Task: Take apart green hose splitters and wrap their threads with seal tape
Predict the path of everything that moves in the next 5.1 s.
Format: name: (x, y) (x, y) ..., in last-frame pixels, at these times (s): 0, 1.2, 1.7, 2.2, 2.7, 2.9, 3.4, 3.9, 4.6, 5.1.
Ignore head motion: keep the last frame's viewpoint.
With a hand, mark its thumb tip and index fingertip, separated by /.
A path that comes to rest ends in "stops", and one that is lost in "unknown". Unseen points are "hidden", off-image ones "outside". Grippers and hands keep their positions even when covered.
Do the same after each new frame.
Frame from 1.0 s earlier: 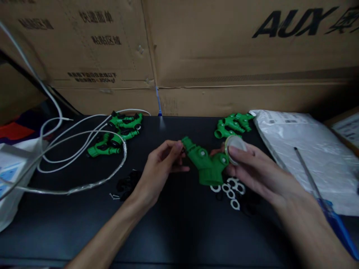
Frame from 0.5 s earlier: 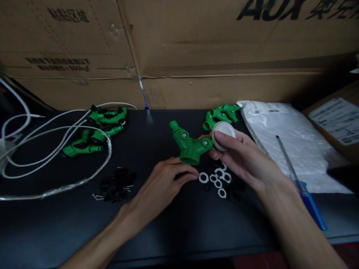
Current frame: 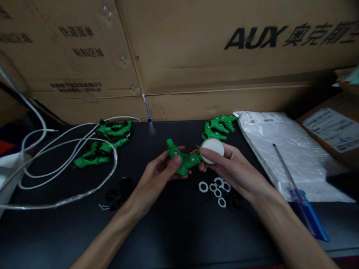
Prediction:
green Y hose splitter: (183, 160) (200, 138) (201, 134) stops
white seal tape roll: (212, 151) (278, 212) (271, 200) stops
blue-handled screwdriver: (298, 196) (298, 196) (298, 196) (300, 199) (308, 201) (324, 202) outside hidden hidden hidden
green Y hose splitter with black collar: (114, 145) (114, 145) (114, 145) (114, 143) (119, 136) (158, 160) (175, 211) stops
left hand: (182, 154)/(187, 150) (201, 143)/(199, 131) (159, 135)/(154, 123) (114, 147)/(112, 142) (120, 145)/(114, 134) (152, 174)/(149, 156) (181, 231)/(161, 202) (187, 217)/(193, 204) (188, 216)/(188, 205) (188, 218)/(188, 208)
right hand: (201, 151)/(200, 152) (270, 211)/(260, 195) unknown

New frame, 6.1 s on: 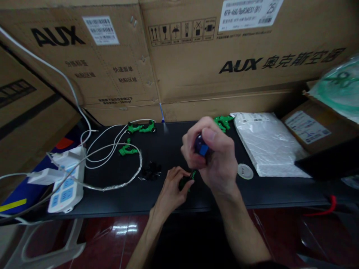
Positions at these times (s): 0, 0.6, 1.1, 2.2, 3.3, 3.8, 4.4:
blue-handled screwdriver: (201, 149) (212, 144) (199, 137) (198, 131) (198, 147) (197, 142) (202, 145)
right hand: (198, 132)/(193, 151) (221, 119)/(204, 140) (203, 114)/(200, 123) (203, 101)/(197, 120) (201, 135)/(186, 142) (178, 158)/(176, 143) (169, 165)/(174, 148)

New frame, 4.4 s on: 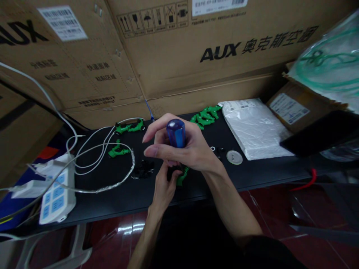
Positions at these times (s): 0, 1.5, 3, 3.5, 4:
blue-handled screwdriver: (177, 136) (170, 136) hidden (228, 145) (148, 138)
green Y hose splitter with black collar: (182, 176) (178, 175) (180, 167) stops
small black valve knob: hidden (182, 170) (170, 160) (147, 172) (145, 175)
left hand: (178, 169)/(179, 165) (182, 179)/(181, 169) (171, 164)/(167, 160) (150, 177)/(144, 168) (150, 177)/(147, 170)
right hand: (142, 159)/(148, 143) (150, 145)/(167, 149) unknown

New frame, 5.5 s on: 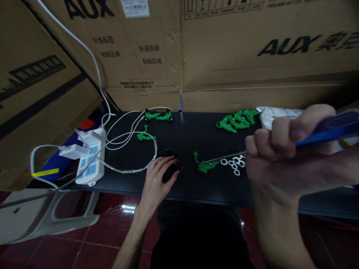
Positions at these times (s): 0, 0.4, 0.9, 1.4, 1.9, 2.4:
blue-handled screwdriver: (297, 140) (327, 130) (287, 120) (261, 117) (230, 114) (227, 111)
left hand: (177, 171)/(178, 161) (183, 167)/(189, 160) (199, 163)/(200, 150) (203, 162)/(204, 155) (204, 163)/(205, 160) (203, 163)/(204, 162)
right hand: outside/(303, 139) outside/(342, 130) outside/(285, 123) (307, 85)/(247, 122) (211, 100)/(226, 109) (212, 101)/(217, 103)

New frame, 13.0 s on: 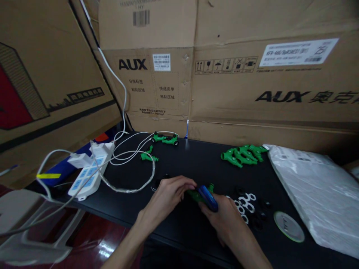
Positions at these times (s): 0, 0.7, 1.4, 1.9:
blue-handled screwdriver: (209, 200) (198, 204) (186, 210) (186, 207)
small black valve knob: hidden (184, 199) (169, 204) hidden
left hand: (188, 187)/(196, 189) (181, 197)/(184, 200) (163, 202)/(162, 210) (154, 203)/(156, 197)
right hand: (202, 201)/(198, 203) (181, 201)/(181, 202) (175, 210)/(174, 208) (170, 201)/(171, 201)

